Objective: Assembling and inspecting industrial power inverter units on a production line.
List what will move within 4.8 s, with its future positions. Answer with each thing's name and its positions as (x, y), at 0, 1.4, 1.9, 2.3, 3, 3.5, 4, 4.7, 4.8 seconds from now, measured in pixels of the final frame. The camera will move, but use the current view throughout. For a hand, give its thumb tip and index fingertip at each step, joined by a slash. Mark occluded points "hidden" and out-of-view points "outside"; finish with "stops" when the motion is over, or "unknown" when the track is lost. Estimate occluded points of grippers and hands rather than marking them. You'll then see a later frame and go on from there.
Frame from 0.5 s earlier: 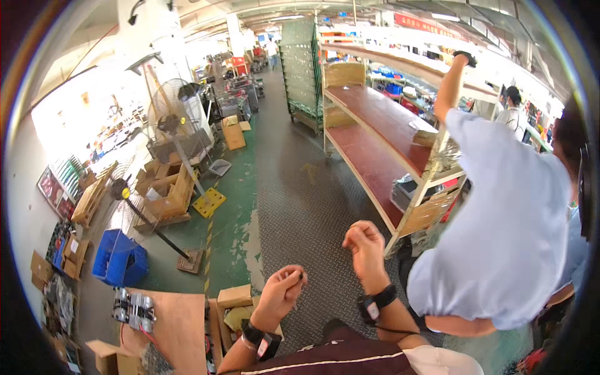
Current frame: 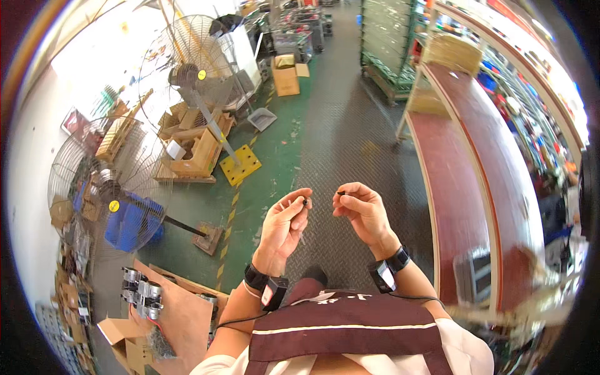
small black connector with thin metal stem: (306, 202) hidden (317, 6) (316, 6) hidden hidden hidden hidden hidden
small black cap: (341, 193) hidden hidden hidden outside outside hidden hidden hidden
left hand: (300, 199)/(307, 191) (352, 27)/(354, 29) (315, 6)/(316, 5) (315, 6)/(316, 5) outside outside outside outside outside
right hand: (346, 196)/(343, 190) (325, 16)/(324, 19) (330, 2)/(330, 3) (338, 3)/(338, 4) outside outside outside (380, 19)/(380, 20) (387, 14)/(386, 13)

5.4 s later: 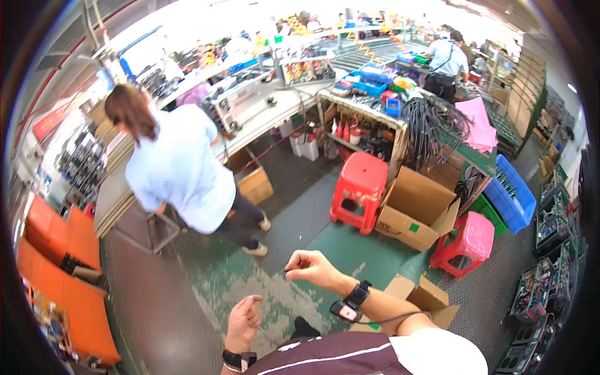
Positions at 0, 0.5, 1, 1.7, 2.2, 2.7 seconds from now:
small black connector with thin metal stem: (257, 302) (295, 177) (287, 127) (293, 94) (271, 99) (283, 108)
small black cap: (287, 271) (300, 173) (292, 122) hidden hidden hidden
left hand: (247, 300)/(258, 299) (293, 175)/(296, 179) (284, 125)/(288, 126) (288, 91)/(290, 91) (269, 98)/(272, 98) (281, 109)/(285, 108)
right hand: (290, 276)/(292, 271) (300, 177)/(303, 174) (292, 125)/(293, 119) (445, 126)/(450, 122) (434, 112)/(434, 116) (371, 71)/(370, 76)

